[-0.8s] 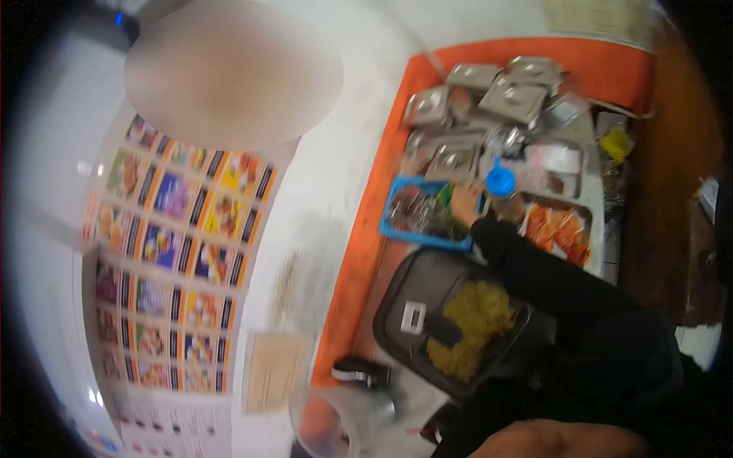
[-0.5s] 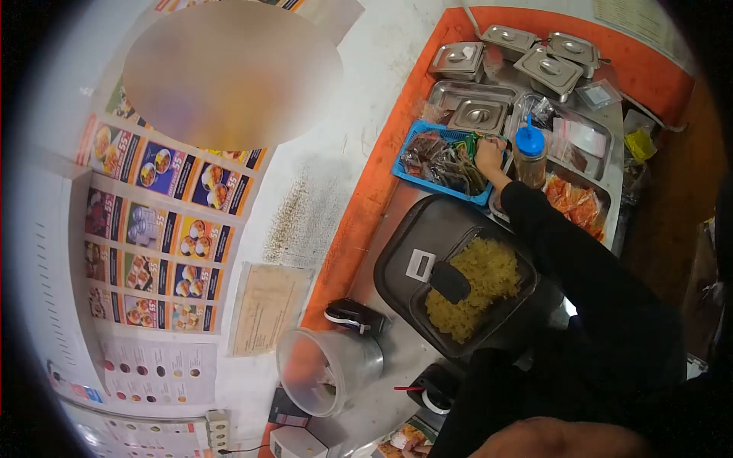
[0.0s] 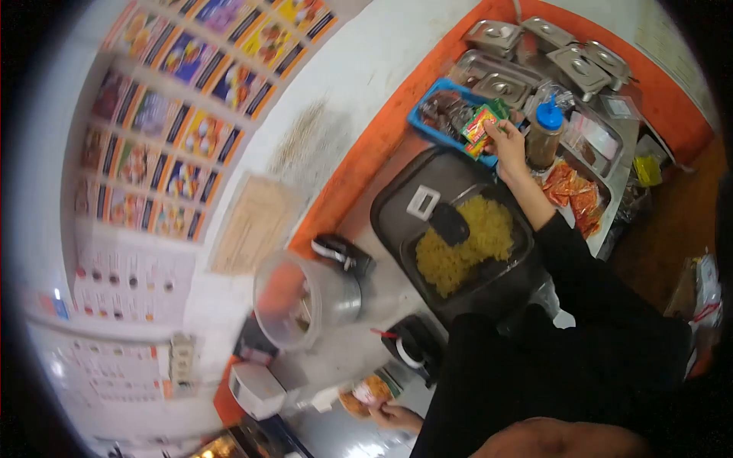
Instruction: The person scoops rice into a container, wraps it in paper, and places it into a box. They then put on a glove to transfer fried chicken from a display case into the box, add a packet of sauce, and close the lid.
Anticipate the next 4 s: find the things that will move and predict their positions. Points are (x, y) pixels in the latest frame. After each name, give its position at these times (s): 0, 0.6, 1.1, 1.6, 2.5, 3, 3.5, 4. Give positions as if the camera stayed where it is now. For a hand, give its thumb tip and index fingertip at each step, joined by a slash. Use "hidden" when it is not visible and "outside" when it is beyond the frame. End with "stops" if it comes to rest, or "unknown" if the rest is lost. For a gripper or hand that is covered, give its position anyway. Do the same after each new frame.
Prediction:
red and yellow sauce packet: (480, 129) (381, 418) (356, 427) hidden hidden hidden hidden hidden
white and yellow takeaway box: (369, 395) (350, 414) (344, 415) (350, 404) (356, 405) (353, 402) stops
left hand: (383, 405)/(384, 400) (388, 417)/(382, 415) (325, 415)/(307, 412) (348, 413)/(340, 405) (367, 416)/(352, 409) (363, 412)/(352, 408) (364, 413)/(353, 409) (375, 412)/(359, 407)
right hand: (488, 126)/(491, 131) (404, 408)/(400, 400) (357, 387)/(342, 377) (364, 394)/(352, 388) (385, 405)/(360, 399) (382, 405)/(356, 398) (379, 391)/(359, 392) (383, 399)/(360, 393)

